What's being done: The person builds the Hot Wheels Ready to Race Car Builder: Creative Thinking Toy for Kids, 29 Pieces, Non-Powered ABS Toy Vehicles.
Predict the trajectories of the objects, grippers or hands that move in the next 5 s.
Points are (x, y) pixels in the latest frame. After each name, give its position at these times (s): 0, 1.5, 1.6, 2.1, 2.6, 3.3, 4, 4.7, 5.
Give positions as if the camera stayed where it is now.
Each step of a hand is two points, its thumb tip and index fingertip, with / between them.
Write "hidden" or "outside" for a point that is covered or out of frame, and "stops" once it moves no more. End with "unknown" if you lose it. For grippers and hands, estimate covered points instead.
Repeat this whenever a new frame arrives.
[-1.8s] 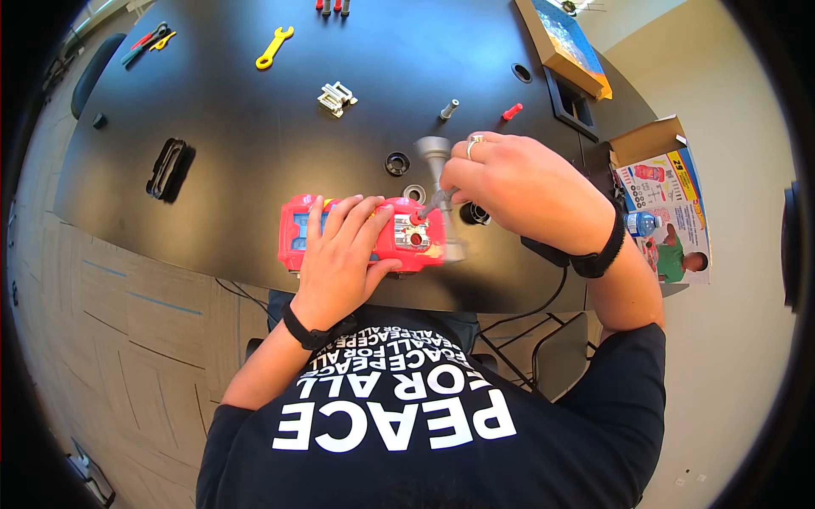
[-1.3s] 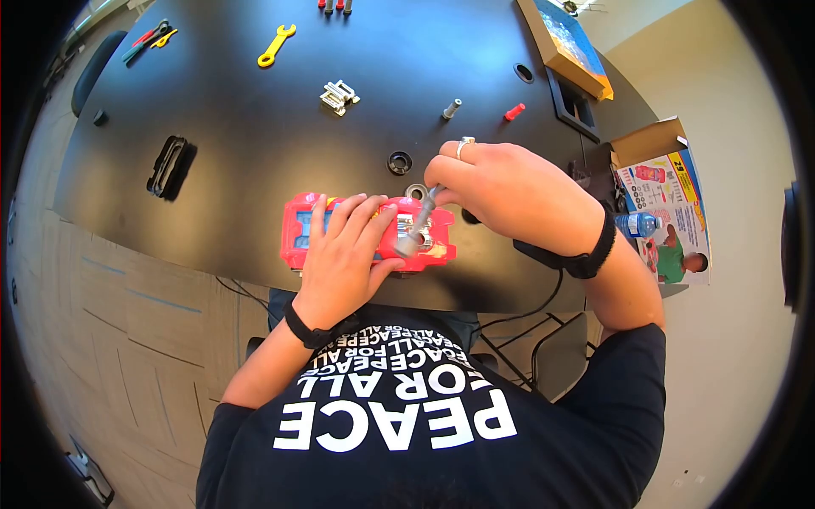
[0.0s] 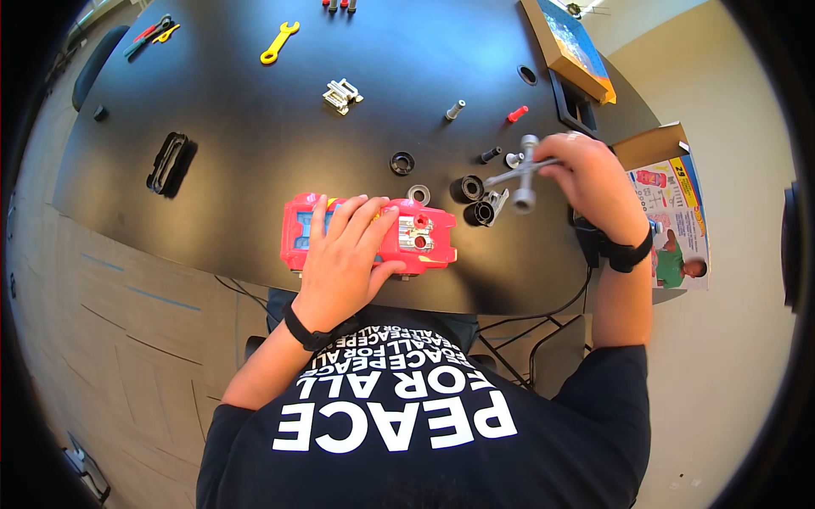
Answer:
gray cross wrench: (527, 169) (535, 212) (535, 212) (535, 212) (533, 200) (465, 231) (426, 227) (443, 234) (536, 187)
red screw: (517, 113) (522, 128) (493, 169) (427, 242) stops
right hand: (548, 162)/(545, 151) (509, 133)/(506, 115) (494, 180)/(480, 164) (445, 233)/(439, 208) (539, 212)/(544, 208) (487, 227)/(482, 217) (458, 222)/(459, 206) (452, 231)/(464, 209) (554, 173)/(552, 170)

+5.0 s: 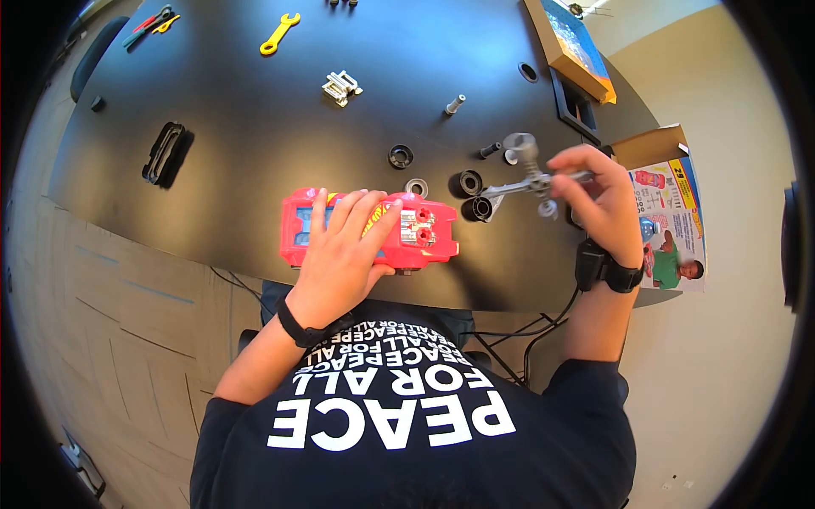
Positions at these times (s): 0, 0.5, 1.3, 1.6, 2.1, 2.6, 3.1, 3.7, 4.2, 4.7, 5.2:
red toy car body: (368, 230) (380, 223) (402, 226) (399, 225) (393, 223) (393, 224) (394, 228) (387, 233) (398, 240) (399, 236) (332, 188)
gray cross wrench: (536, 182) (551, 217) stops
red screw: (425, 235) (425, 226) (444, 226) (443, 225) (438, 224) (442, 225) (437, 231) (436, 230) (453, 240) (446, 253) hidden
red screw: (423, 215) (426, 205) (442, 207) (441, 207) (437, 205) (441, 206) (437, 212) (433, 210) (452, 221) (450, 235) hidden
chrome engine piece with pipes: (341, 88) (341, 88) (341, 97) (316, 113) (349, 227) (348, 226) (345, 225) (338, 236) (354, 238) (353, 218) (356, 145)
left hand: (383, 266)/(398, 201) (390, 258)/(403, 193) (336, 113)/(346, 82) (311, 128)/(306, 117) (336, 239)/(370, 206) (349, 254)/(355, 193) (340, 269)/(342, 201) (344, 291)/(330, 195) (352, 297)/(335, 191) (329, 264)/(341, 197) (352, 266)/(330, 188)
right hand: (555, 168)/(553, 165) (563, 215)/(557, 218) (480, 242)/(492, 222) (448, 241)/(465, 201) (435, 245)/(449, 202) (434, 246)/(450, 204) (448, 242)/(461, 206) (491, 220)/(497, 187) (502, 213)/(515, 191) (459, 255)/(465, 223) (456, 219)/(468, 196)

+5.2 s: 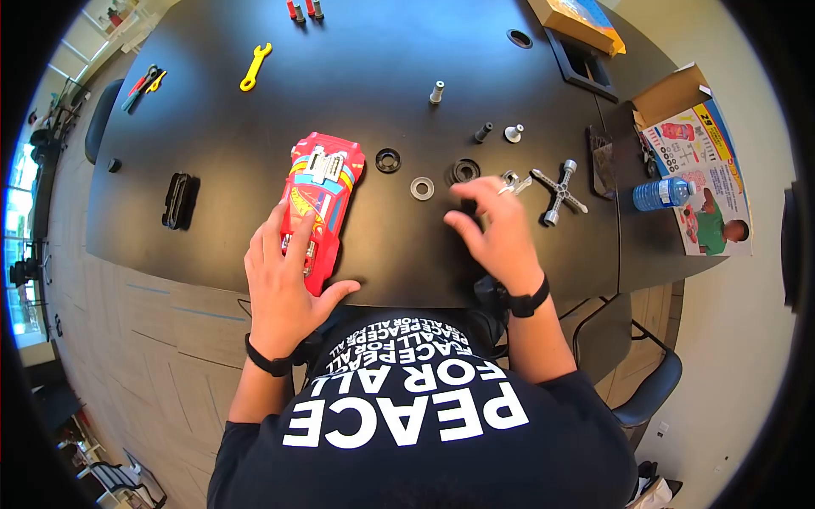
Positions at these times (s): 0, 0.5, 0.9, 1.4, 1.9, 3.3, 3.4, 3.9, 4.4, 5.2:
red toy car body: (318, 207) (301, 204) (320, 202) (328, 215) (326, 209) (317, 209) stops
chrome engine piece with pipes: (326, 164) (311, 157) (322, 149) (338, 164) (333, 158) (318, 158) stops
black tire: (465, 171) (464, 172) (340, 252) (328, 267) (318, 260) stops
black wheel rim: (387, 160) (387, 160) (387, 160) (387, 160) (387, 160) (347, 250) (333, 258) (323, 259) stops
left hand: (349, 279)/(309, 210) (295, 271)/(281, 200) (322, 274)/(287, 195) (321, 292)/(295, 208) (309, 281)/(290, 202) (311, 277)/(287, 204) (311, 277)/(287, 205) (311, 281)/(290, 207) (312, 277)/(284, 202) (309, 272)/(285, 204)
right hand: (449, 215)/(458, 189) (459, 184)/(467, 152) (357, 272)/(332, 231) (433, 199)/(430, 168) (472, 219)/(482, 174) (351, 244)/(337, 225) (343, 253)/(327, 235) (328, 253)/(316, 239) (326, 246)/(332, 235) (329, 272)/(313, 236)

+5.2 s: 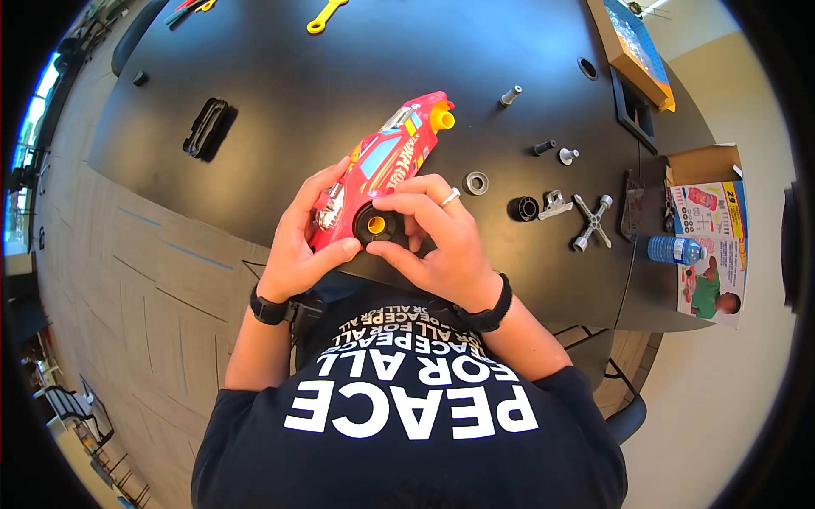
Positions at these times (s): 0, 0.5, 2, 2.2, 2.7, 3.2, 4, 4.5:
red toy car body: (378, 171) (380, 177) (380, 172) (376, 166) (384, 155) (387, 165) (395, 166) (399, 170)
gray cross wrench: (593, 221) (593, 221) (593, 221) (593, 221) (593, 221) (593, 221) (595, 223) (606, 205)
black tire: (373, 225) (375, 230) (367, 223) (359, 214) (371, 203) (382, 210) (387, 214) (400, 216)
black wheel rim: (378, 225) (381, 230) (369, 225) (361, 216) (371, 205) (385, 211) (390, 216) (402, 217)
black screw: (544, 148) (544, 148) (544, 148) (544, 148) (544, 148) (509, 179) (394, 216) (406, 217)
left hand: (358, 239)/(344, 159) (360, 237)/(347, 162) (347, 230)/(344, 158) (342, 221)/(340, 147) (357, 211)/(347, 146) (365, 222)/(352, 152) (372, 224)/(359, 153) (379, 226)/(365, 153)
right hand: (379, 244)/(377, 202) (387, 246)/(374, 210) (551, 187)/(557, 168) (569, 201)/(570, 185) (567, 177)/(570, 155) (504, 187)/(493, 161) (599, 229)/(606, 211) (604, 219)/(608, 209)

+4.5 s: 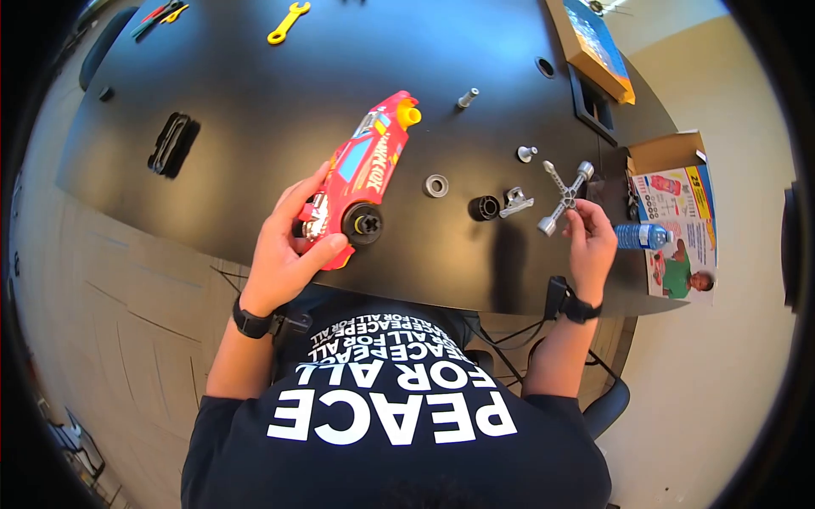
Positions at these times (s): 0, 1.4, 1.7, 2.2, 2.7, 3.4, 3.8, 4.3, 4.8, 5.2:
gray cross wrench: (567, 199) (422, 235) (448, 233) (558, 222) stops
chrome engine piece with pipes: (367, 125) (373, 127) (373, 126) (380, 140) (369, 145) (365, 157) (372, 161) (373, 155) (366, 149) (367, 149)
black tire: (362, 223) (379, 226) (377, 226) (350, 238) hidden hidden hidden hidden hidden hidden
black tire: (484, 207) (484, 207) (484, 207) (484, 207) (484, 207) (468, 209) (406, 189) (402, 185) (399, 176) (402, 177)
black wheel rim: (364, 224) (383, 227) (380, 227) (353, 240) hidden hidden hidden hidden hidden hidden
black screw: (368, 224) (382, 231) (385, 229) hidden hidden hidden hidden hidden hidden hidden
left hand: (342, 234)/(325, 162) (358, 239)/(338, 165) (362, 241)/(336, 166) (328, 253)/(330, 177) (326, 225)/(322, 137) (326, 216)/(329, 143) (338, 225)/(333, 148) (339, 223)/(336, 144) (337, 216)/(330, 139) (336, 215)/(330, 140)
right hand: (566, 212)/(569, 202) (452, 245)/(456, 226) (477, 234)/(485, 221) (572, 222)/(568, 223) (523, 214)/(541, 198) (466, 209)/(468, 192) (413, 186)/(419, 169) (431, 200)/(444, 169) (444, 177)/(443, 164) (443, 176)/(446, 159)

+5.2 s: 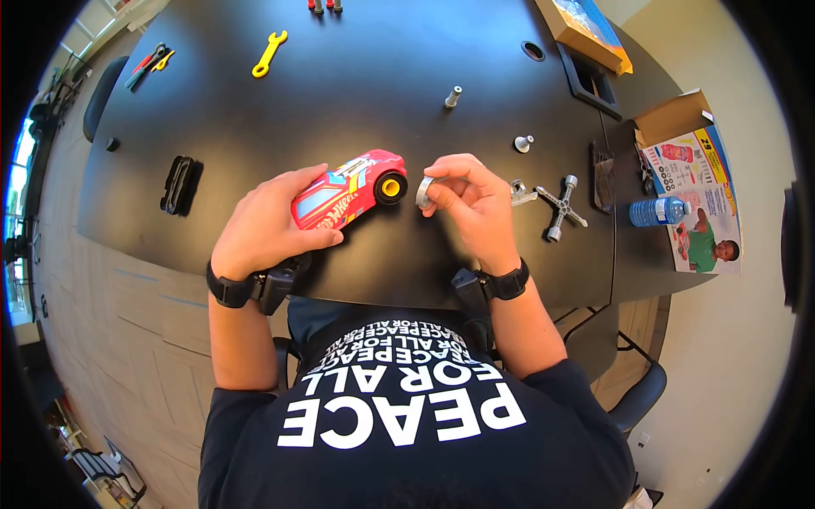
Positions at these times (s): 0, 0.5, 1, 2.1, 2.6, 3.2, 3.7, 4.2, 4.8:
silver wheel rim: (425, 192) (392, 195) (396, 194) (396, 190) (393, 187) (388, 185) (389, 183) (392, 181) (396, 182)
silver screw: (453, 97) (453, 97) (453, 97) (453, 97) (453, 97) (453, 97) (453, 97) (457, 102) (403, 187)
right hand: (430, 182)/(429, 165) (400, 189)/(402, 178) (403, 186)/(406, 174) (400, 190)/(410, 171) (382, 199)/(401, 174) (397, 183)/(419, 167) (505, 151)/(517, 127) (450, 112)/(447, 87) (416, 184)/(411, 173)

